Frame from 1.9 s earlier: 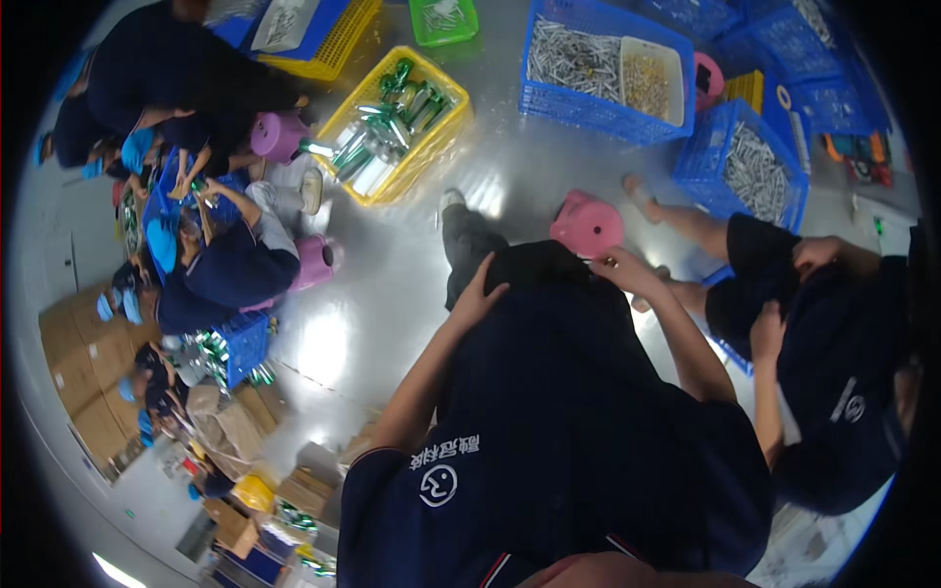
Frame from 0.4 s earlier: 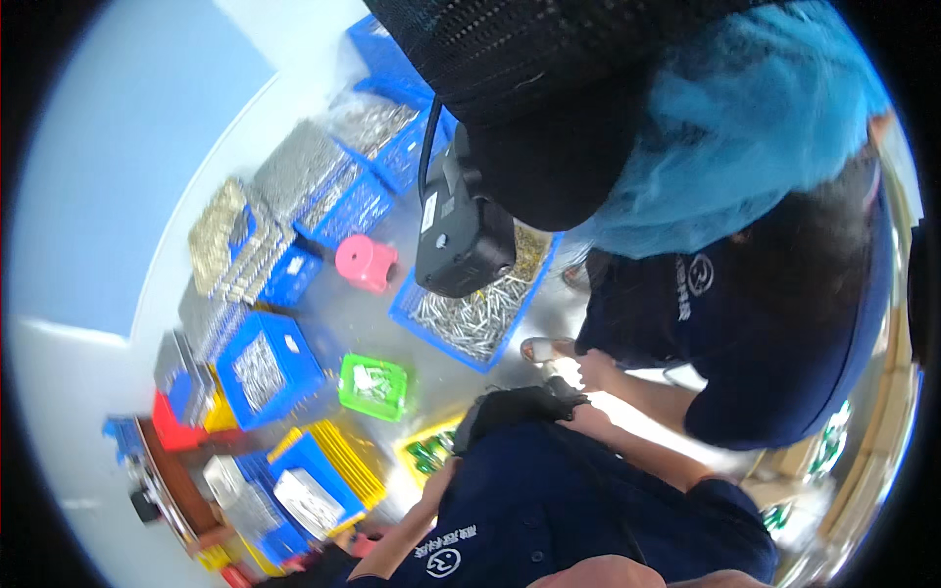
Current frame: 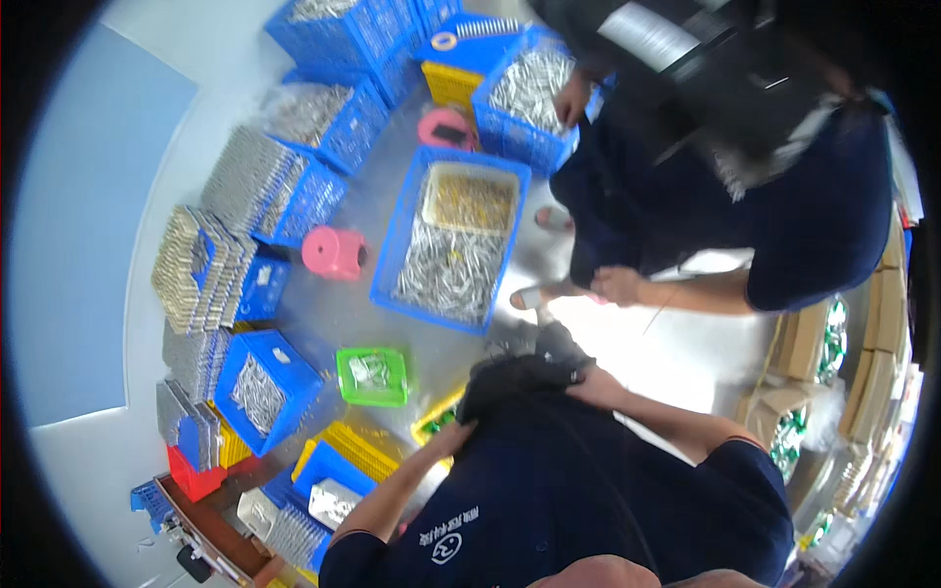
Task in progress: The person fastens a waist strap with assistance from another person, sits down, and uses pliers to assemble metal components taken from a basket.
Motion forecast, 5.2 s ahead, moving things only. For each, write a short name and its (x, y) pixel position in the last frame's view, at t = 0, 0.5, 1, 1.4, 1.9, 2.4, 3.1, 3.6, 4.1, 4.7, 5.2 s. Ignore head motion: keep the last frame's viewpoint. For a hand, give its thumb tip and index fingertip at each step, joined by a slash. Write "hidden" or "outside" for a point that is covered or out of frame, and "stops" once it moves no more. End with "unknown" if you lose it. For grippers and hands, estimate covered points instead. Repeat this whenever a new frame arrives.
left hand: (474, 422)/(469, 426) (464, 437)/(461, 446) (449, 531)/(445, 525) (433, 559)/(430, 557) (550, 402)/(545, 389) (507, 434)/(498, 425) (477, 429)/(465, 427) (554, 419)/(543, 401) (574, 419)/(554, 405) (569, 420)/(552, 405) (555, 406)/(543, 397)
right hand: (566, 391)/(579, 386) (622, 400)/(634, 406) (498, 395)/(508, 378) (596, 381)/(589, 375) (606, 407)/(618, 410) (607, 377)/(621, 379) (630, 345)/(624, 340) (567, 418)/(557, 398) (591, 415)/(580, 398) (597, 414)/(588, 396) (627, 377)/(624, 378)

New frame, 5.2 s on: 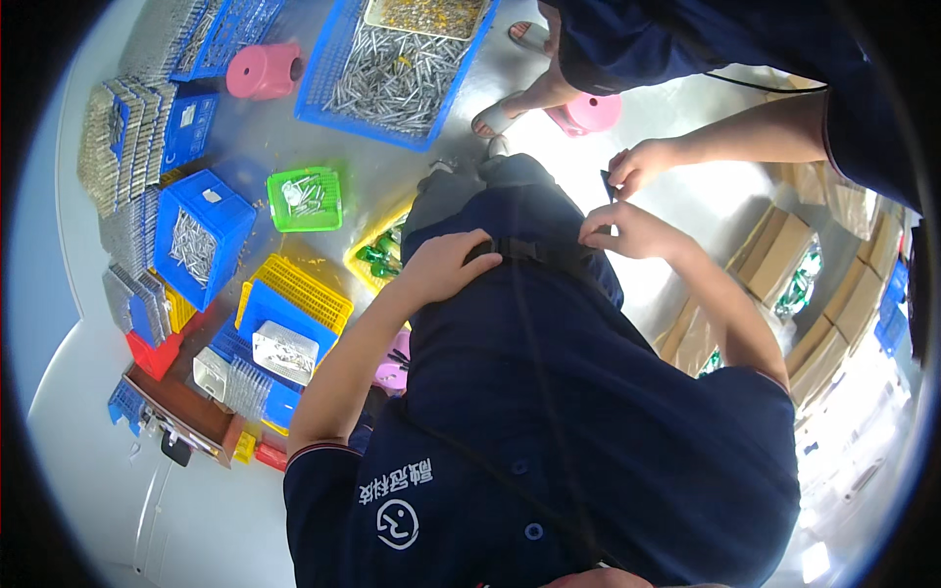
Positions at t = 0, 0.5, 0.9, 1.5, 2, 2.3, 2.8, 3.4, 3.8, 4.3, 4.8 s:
right hand: (590, 240)/(586, 239) (599, 236)/(598, 239) (548, 243)/(548, 237) (566, 261)/(561, 244) (606, 277)/(614, 264) (623, 304)/(625, 286) (619, 253)/(614, 237) (587, 304)/(574, 273) (600, 322)/(601, 305) (590, 309)/(583, 280) (600, 301)/(586, 265)

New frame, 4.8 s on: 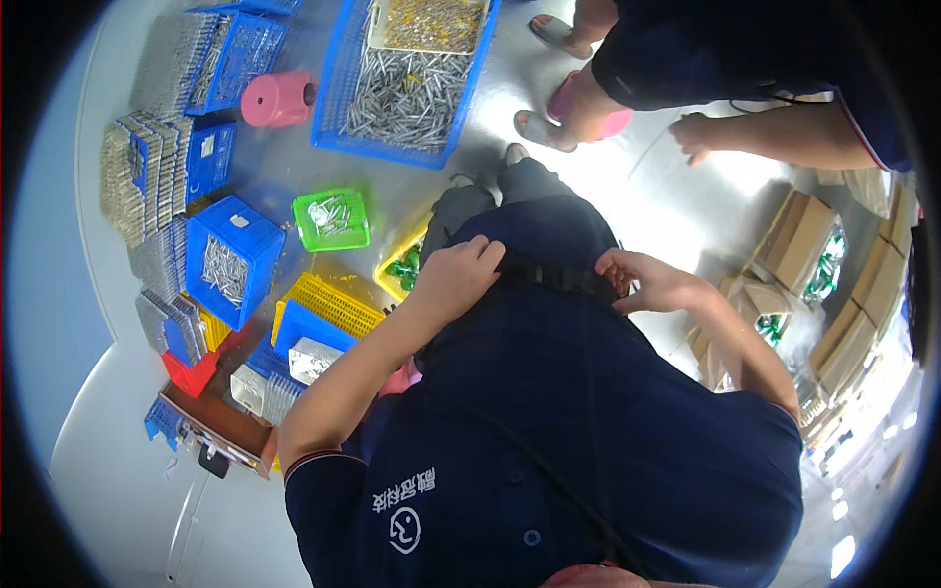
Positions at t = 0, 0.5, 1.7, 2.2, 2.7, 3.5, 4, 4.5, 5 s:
left hand: (493, 271)/(492, 255) (469, 293)/(469, 275) (468, 280)/(465, 261) (470, 304)/(471, 279) (366, 277)/(370, 262) (317, 156)/(339, 170) (358, 193)/(363, 190) (278, 184)/(281, 174) (243, 177)/(248, 170)
right hand: (616, 308)/(601, 274) (627, 299)/(616, 268) (630, 262)/(618, 236) (639, 235)/(622, 215) (375, 277)/(368, 259) (363, 228)/(373, 223) (458, 265)/(469, 247) (367, 257)/(381, 276) (282, 234)/(297, 245)

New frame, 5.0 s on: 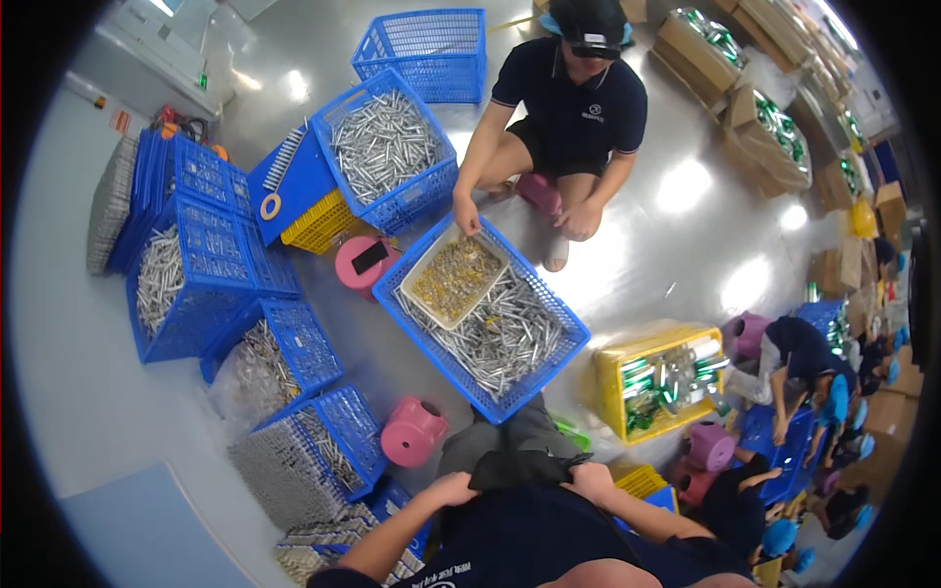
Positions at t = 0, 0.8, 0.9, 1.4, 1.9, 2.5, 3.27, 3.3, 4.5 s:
grey-handled pliers: hidden hidden hidden hidden (502, 333) (502, 338) (484, 352) (484, 355) (458, 362)
left hand: (485, 488)/(479, 483) (391, 472)/(408, 458) (386, 478)/(405, 460) (447, 423)/(456, 413) (453, 356)/(453, 353) (473, 331)/(470, 323) (489, 322)/(495, 329) (490, 325)/(498, 331) (477, 330)/(479, 328)
right hand: (562, 484)/(577, 478) (450, 546)/(467, 553) (439, 555)/(455, 561) (493, 366)/(493, 373) (492, 345)/(498, 339) (499, 334)/(496, 341) (479, 347)/(488, 344) (476, 349)/(487, 346) (476, 369)/(448, 362)

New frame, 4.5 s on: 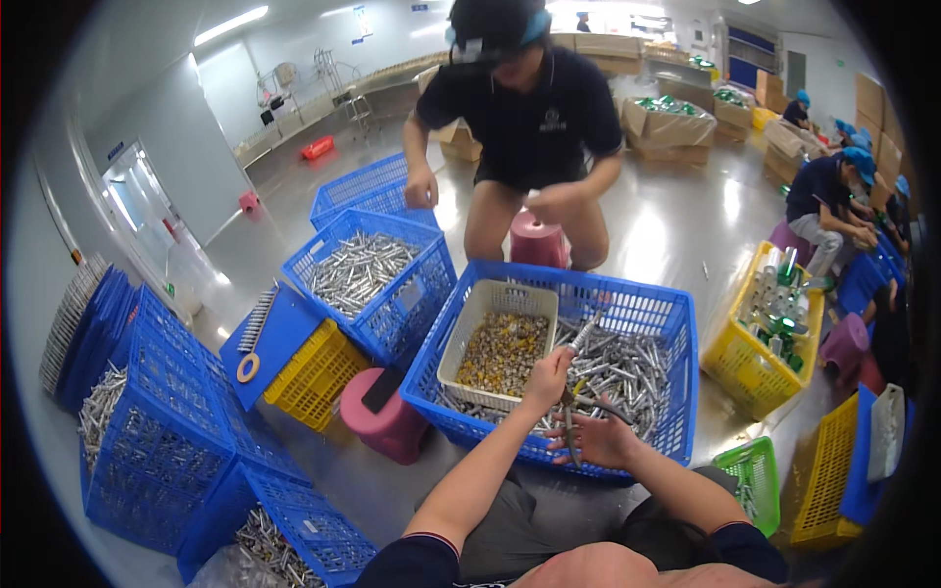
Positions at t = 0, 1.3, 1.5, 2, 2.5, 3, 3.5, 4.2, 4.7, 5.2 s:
grey-handled pliers: (570, 407) (625, 403) (650, 402) (646, 377) (612, 364) (598, 383) (594, 389) (595, 383) (600, 384) (605, 383)
silver metal tube: (581, 340) (599, 456) (612, 451) (607, 408) (563, 394) (550, 405) (545, 410) (551, 385) (559, 385) (562, 396)
left hand: (568, 350)/(568, 357) (620, 445)/(624, 443) (630, 432)/(625, 443) (626, 411)/(623, 405) (559, 365)/(575, 362) (547, 372)/(561, 362) (545, 374)/(564, 367) (554, 375)/(569, 386) (565, 385)/(571, 380) (579, 393)/(571, 376)
right hand: (601, 394)/(556, 420) (615, 396)/(613, 396) (647, 376)/(645, 372) (633, 372)/(634, 364) (611, 394)/(633, 350) (606, 407)/(619, 361) (607, 409)/(613, 365) (606, 407)/(596, 392) (605, 413)/(618, 369) (617, 405)/(625, 364)

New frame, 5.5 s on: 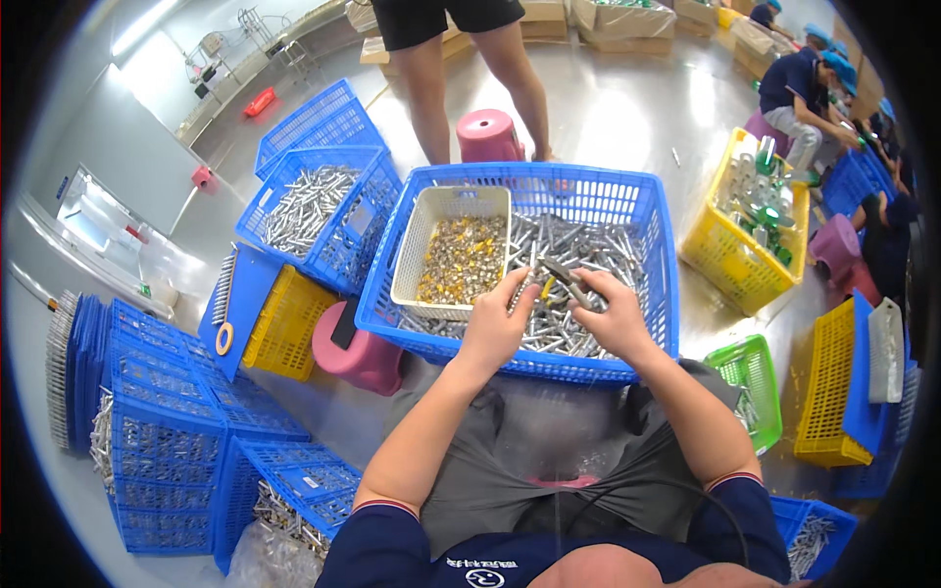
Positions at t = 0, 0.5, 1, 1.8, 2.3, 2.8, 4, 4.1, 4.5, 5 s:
grey-handled pliers: (566, 279) (569, 285) (556, 307) (546, 314) (584, 281) (560, 361) (588, 298) (545, 295) (603, 413) (641, 341)
silver metal tube: (520, 290) (529, 270) (514, 286) (500, 284) (503, 256) hidden hidden hidden (419, 287) (375, 265)
left hand: (535, 288)/(527, 274) (528, 273)/(535, 259) (522, 277)/(529, 287) (498, 267)/(507, 282) (495, 255)/(498, 242) (520, 237)/(527, 240) (472, 242)/(471, 239) (416, 261)/(404, 256) (404, 252)/(422, 250) (357, 251)/(361, 257)
right hand: (577, 304)/(577, 270) (588, 303)/(556, 313) (571, 326)/(554, 333) (563, 329)/(530, 342) (590, 286)/(561, 289) (569, 301)/(540, 314) (592, 305)/(564, 307) (552, 305)/(521, 309) (630, 428)/(596, 443) (656, 356)/(623, 353)

